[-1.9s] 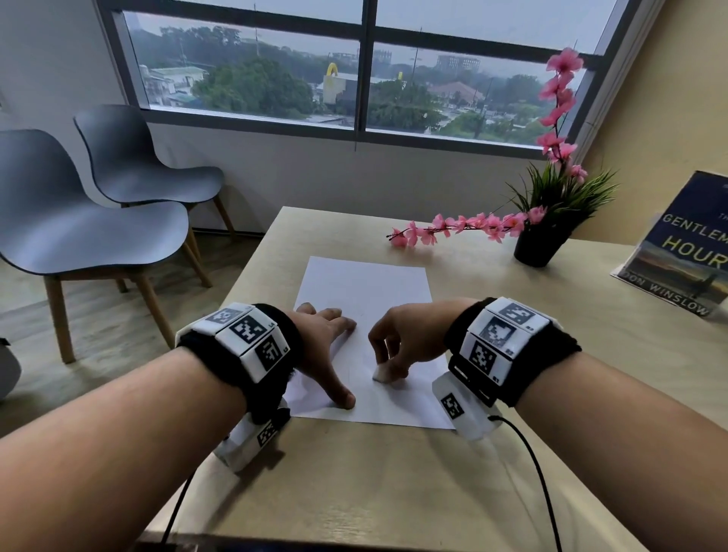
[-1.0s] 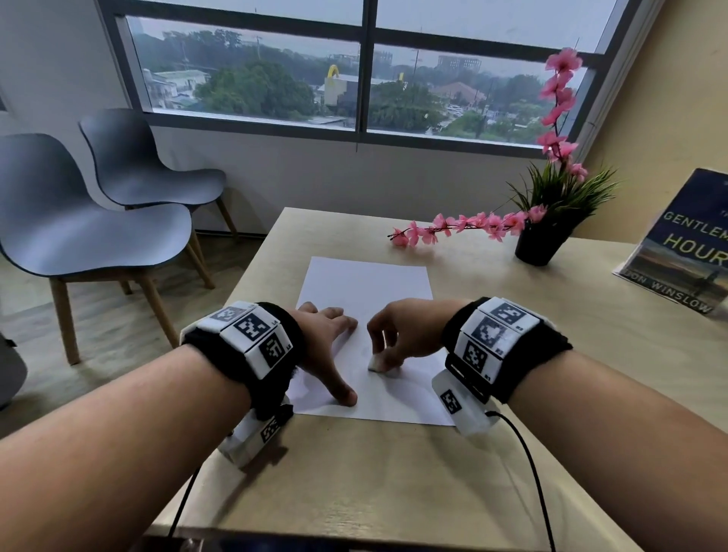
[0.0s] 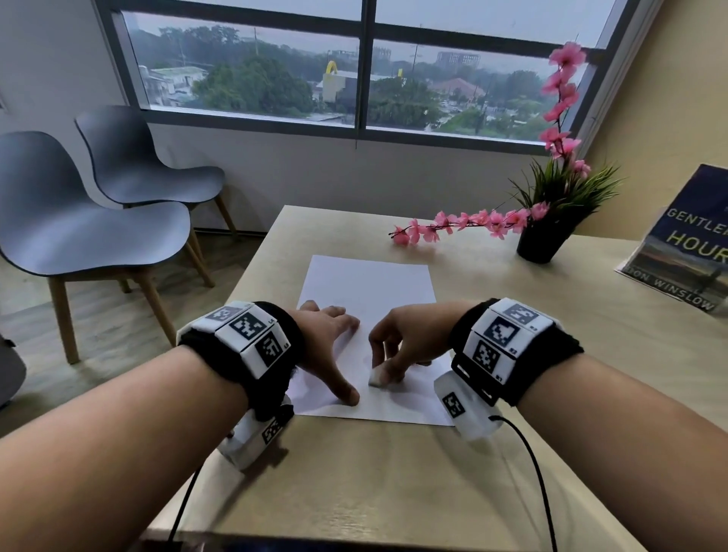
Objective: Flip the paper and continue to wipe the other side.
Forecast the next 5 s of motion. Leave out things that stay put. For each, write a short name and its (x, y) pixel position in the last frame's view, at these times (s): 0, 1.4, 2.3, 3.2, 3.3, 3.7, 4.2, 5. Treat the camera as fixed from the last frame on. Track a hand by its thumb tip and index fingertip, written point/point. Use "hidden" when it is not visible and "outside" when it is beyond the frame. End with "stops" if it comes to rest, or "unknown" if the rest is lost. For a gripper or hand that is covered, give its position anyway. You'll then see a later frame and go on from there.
white sheet of paper: (367, 333) (375, 334) (374, 334) (403, 339) stops
small white eraser: (379, 377) (385, 360) (387, 380) (399, 378) (396, 374) (394, 374) (387, 370) (381, 378)
right hand: (374, 383)/(380, 373) (378, 364)/(390, 355) (379, 385)/(390, 374) (392, 389)/(398, 375) (389, 380)/(396, 368) (387, 381)/(397, 369) (379, 377)/(390, 366) (373, 384)/(381, 373)

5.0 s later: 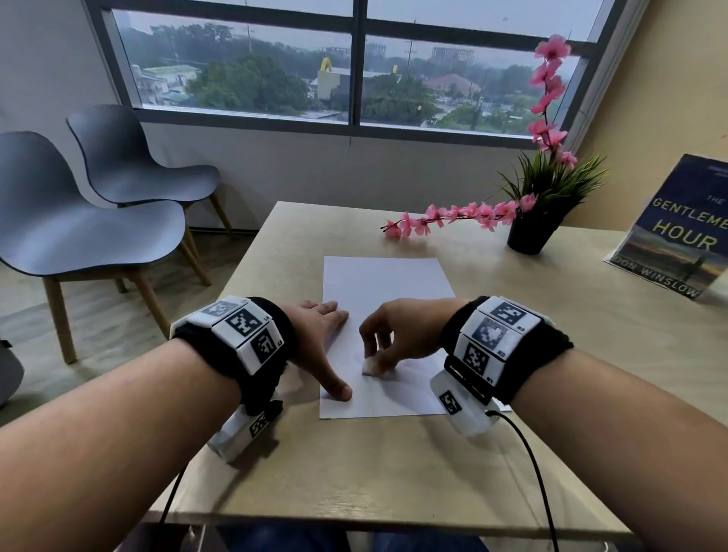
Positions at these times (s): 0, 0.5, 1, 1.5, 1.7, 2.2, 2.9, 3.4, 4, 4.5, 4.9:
white sheet of paper: (392, 330) (399, 329) (401, 331) (401, 333) (401, 333) (401, 334) (401, 334) (417, 335) stops
small white eraser: (371, 366) (399, 394) (376, 367) (375, 380) (369, 361) (365, 372) (360, 378) (378, 389) (364, 371) (358, 372) (391, 341)
right hand: (363, 371)/(371, 361) (393, 400)/(400, 388) (369, 371)/(375, 359) (367, 385)/(380, 373) (361, 368)/(372, 358) (356, 377)/(369, 367) (352, 383)/(362, 372) (370, 393)/(378, 381) (358, 375)/(368, 364) (352, 376)/(360, 366) (384, 347)/(396, 342)

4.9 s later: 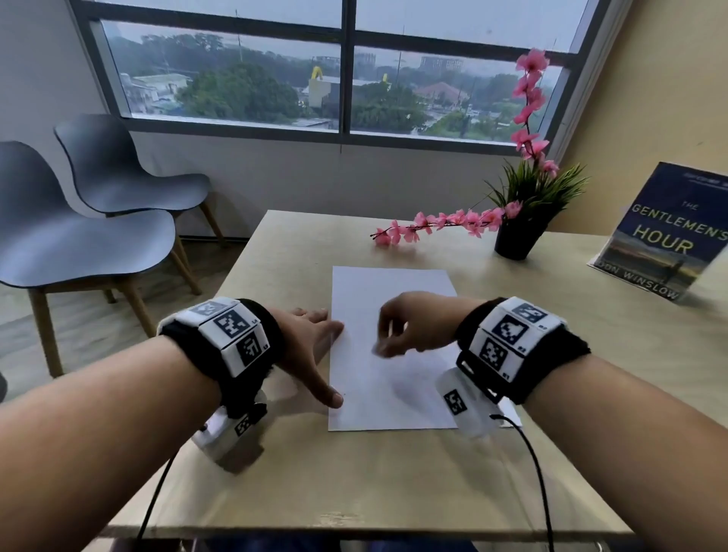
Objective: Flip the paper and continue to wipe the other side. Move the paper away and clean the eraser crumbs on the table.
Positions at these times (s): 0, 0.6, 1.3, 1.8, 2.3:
white sheet of paper: (404, 341) (372, 349) (285, 265) (329, 198) hidden
small white eraser: (380, 348) (398, 361) (339, 259) (380, 188) hidden
left hand: (340, 402)/(342, 319) (338, 306)/(318, 294) (214, 260)/(219, 244) (31, 355)/(18, 338) unknown
right hand: (373, 354)/(385, 349) (393, 359)/(398, 346) (331, 263)/(345, 260) (374, 200)/(388, 189) unknown

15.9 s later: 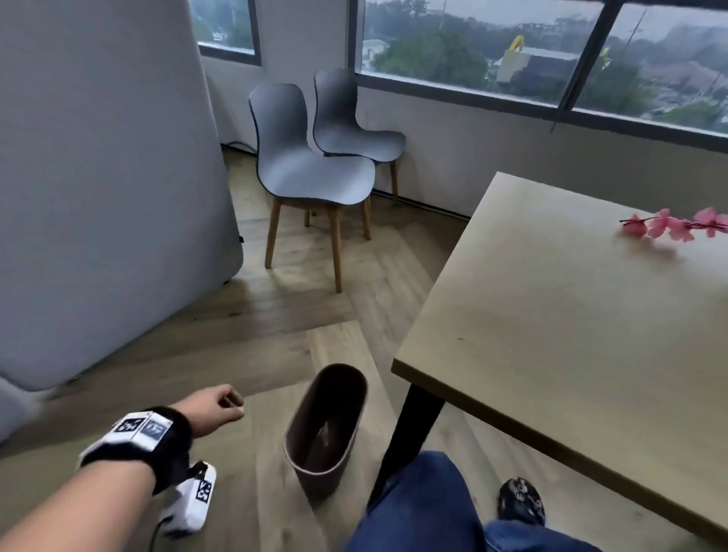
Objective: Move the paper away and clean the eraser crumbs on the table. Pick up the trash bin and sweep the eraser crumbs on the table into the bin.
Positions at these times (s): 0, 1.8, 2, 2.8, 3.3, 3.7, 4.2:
brown trash bin: (326, 427) hidden hidden (353, 409) stops

